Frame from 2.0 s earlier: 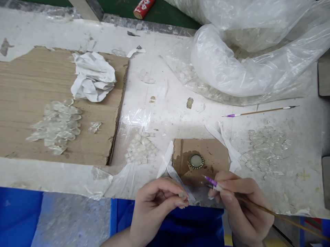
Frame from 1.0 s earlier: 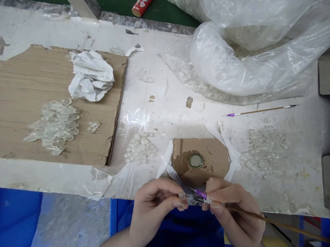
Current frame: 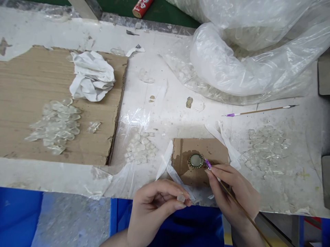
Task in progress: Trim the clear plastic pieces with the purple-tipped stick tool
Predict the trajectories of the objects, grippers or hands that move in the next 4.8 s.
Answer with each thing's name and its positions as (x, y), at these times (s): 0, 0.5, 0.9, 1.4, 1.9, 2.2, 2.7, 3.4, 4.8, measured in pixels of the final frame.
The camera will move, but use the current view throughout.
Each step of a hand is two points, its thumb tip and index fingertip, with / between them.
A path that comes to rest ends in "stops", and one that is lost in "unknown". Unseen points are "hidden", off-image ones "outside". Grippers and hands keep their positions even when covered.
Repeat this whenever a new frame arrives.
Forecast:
purple-tipped wooden stick tool: (236, 202) (255, 219) (251, 217) (250, 215) (249, 215) (241, 200) (246, 218) (246, 218) (245, 222)
small clear plastic piece: (181, 198) (181, 200) (183, 203) (184, 206) (184, 205) (182, 201) (183, 201) stops
left hand: (187, 202)/(181, 197) (187, 202)/(180, 199) (185, 205)/(184, 197) (188, 208)/(185, 198) (193, 207)/(189, 199) (191, 202)/(188, 199) (187, 206)/(182, 202) (188, 208)/(183, 205) (187, 202)/(188, 207)
right hand: (209, 169)/(201, 173) (231, 206)/(221, 211) (219, 208)/(209, 217) (216, 204)/(208, 213) (222, 206)/(212, 213) (208, 172)/(205, 180) (220, 209)/(208, 213) (216, 207)/(209, 213) (220, 214)/(207, 218)

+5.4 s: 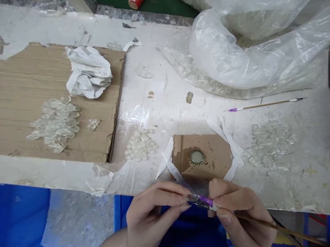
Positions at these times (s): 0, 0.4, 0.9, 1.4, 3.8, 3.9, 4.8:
purple-tipped wooden stick tool: (249, 219) (253, 206) (252, 219) (247, 217) (279, 204) (299, 225) outside
small clear plastic piece: (186, 199) (185, 200) (186, 199) (186, 198) (181, 207) (183, 206) (189, 202)
left hand: (190, 198)/(189, 206) (190, 200)/(190, 205) (189, 197)/(186, 205) (192, 199)/(189, 207) (189, 220)/(184, 222) (187, 216)/(185, 223) (179, 221)/(183, 211)
right hand: (218, 207)/(207, 214) (218, 184)/(216, 188) (225, 208)/(213, 212) (221, 208)/(210, 209) (259, 163)/(244, 165) (260, 166)/(248, 169) (199, 223)/(195, 246)

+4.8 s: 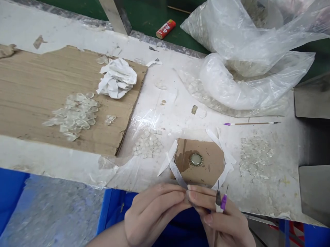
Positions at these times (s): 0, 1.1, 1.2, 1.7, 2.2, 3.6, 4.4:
purple-tipped wooden stick tool: (217, 226) (214, 205) (214, 205) (229, 189) (238, 180) (242, 188) (235, 197)
small clear plastic piece: (187, 197) (192, 208) (192, 209) (137, 158) (101, 124) stops
left hand: (185, 202)/(187, 197) (199, 214)/(203, 194) (198, 214)/(202, 196) unknown
right hand: (197, 211)/(196, 223) (198, 201)/(199, 206) (194, 201)/(197, 205) (231, 194)/(214, 182) (219, 171)/(221, 166) (210, 168)/(209, 167) (214, 194)/(203, 191)

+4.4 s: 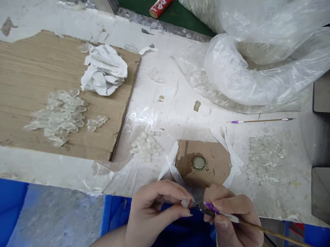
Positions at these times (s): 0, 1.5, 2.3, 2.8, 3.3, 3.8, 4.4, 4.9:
purple-tipped wooden stick tool: (251, 225) (255, 220) (237, 213) (244, 220) (237, 216) (253, 213) (256, 209) (257, 223)
small clear plastic piece: (185, 202) (190, 203) (190, 201) (188, 200) (186, 198) (184, 197) (186, 194) (187, 197)
left hand: (195, 209)/(190, 202) (184, 201)/(191, 207) (187, 200)/(195, 202) unknown
right hand: (222, 217)/(209, 213) (217, 182)/(217, 181) (213, 175)/(205, 176) (217, 178)/(209, 176) (207, 178)/(199, 176) (215, 175)/(207, 176) (216, 179)/(210, 180) (221, 204)/(207, 203)

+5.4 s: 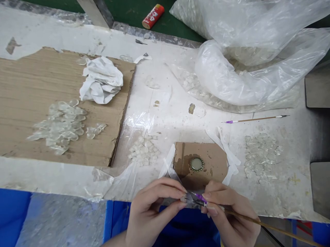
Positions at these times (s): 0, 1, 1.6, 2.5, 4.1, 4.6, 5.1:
purple-tipped wooden stick tool: (244, 217) (249, 211) (248, 206) (251, 211) (245, 207) (245, 221) (243, 218)
left hand: (185, 199)/(187, 200) (188, 199)/(187, 199) (189, 198)/(188, 199) (182, 193)/(181, 196) (185, 202)/(182, 202) stops
right hand: (210, 201)/(199, 202) (215, 204)/(204, 202) (212, 198)/(202, 196) (215, 194)/(210, 192) (213, 175)/(208, 173) (220, 210)/(204, 203) (217, 208)/(201, 204)

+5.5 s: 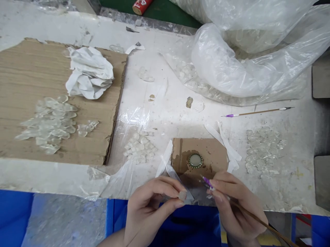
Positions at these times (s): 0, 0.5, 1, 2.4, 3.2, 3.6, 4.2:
purple-tipped wooden stick tool: (246, 211) (238, 203) (247, 215) (245, 198) (243, 218) (242, 219) (242, 220)
right hand: (211, 186)/(204, 184) (209, 171)/(198, 172) (211, 203)/(199, 199) (211, 165)/(207, 167) (206, 205)/(201, 199) (204, 206)/(200, 203) (203, 206)/(197, 204)

